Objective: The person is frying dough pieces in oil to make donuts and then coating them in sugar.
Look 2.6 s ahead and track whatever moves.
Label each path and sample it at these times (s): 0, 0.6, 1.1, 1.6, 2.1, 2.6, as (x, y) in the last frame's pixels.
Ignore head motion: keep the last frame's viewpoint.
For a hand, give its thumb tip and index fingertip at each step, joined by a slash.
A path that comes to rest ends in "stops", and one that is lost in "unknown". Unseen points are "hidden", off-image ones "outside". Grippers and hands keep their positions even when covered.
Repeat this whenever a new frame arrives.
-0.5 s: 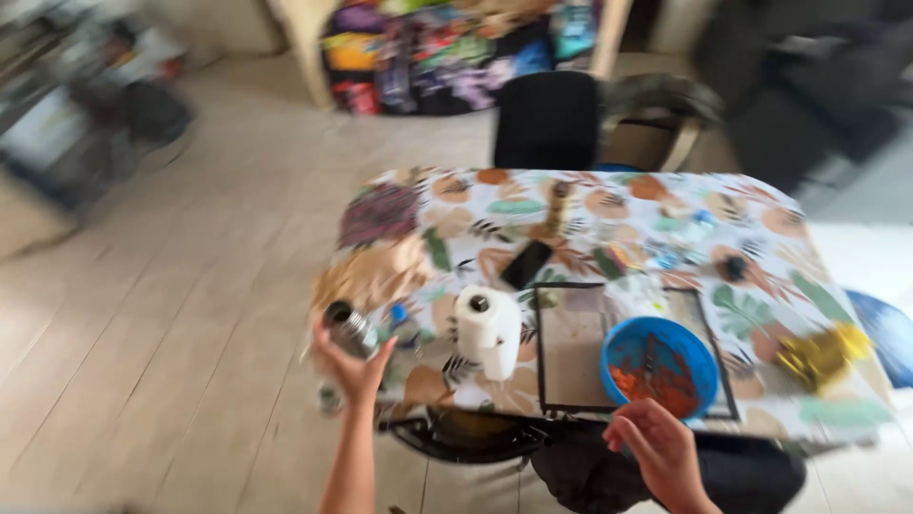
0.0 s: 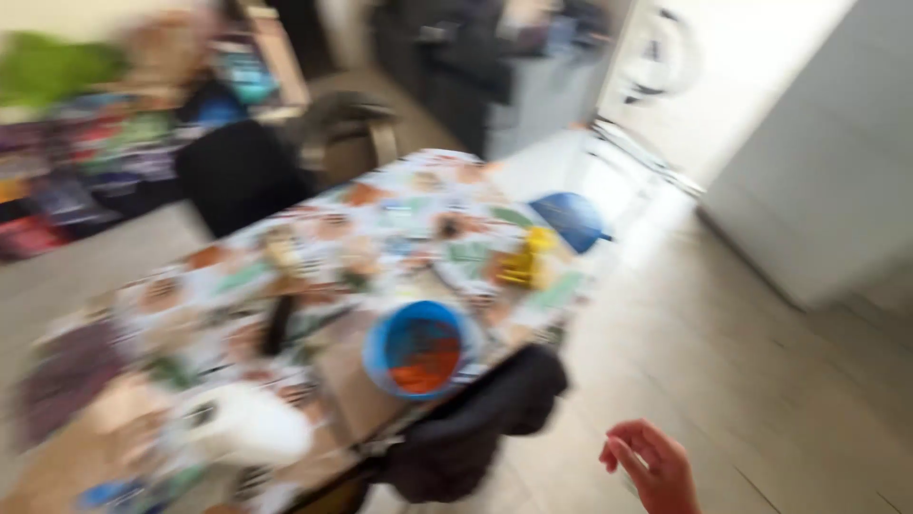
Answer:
stainless steel thermos: outside (671, 425) outside outside outside outside
left hand: (210, 472)/(152, 486) (683, 466)/(690, 393) outside outside outside outside
right hand: (612, 440)/(609, 438) outside outside outside outside outside

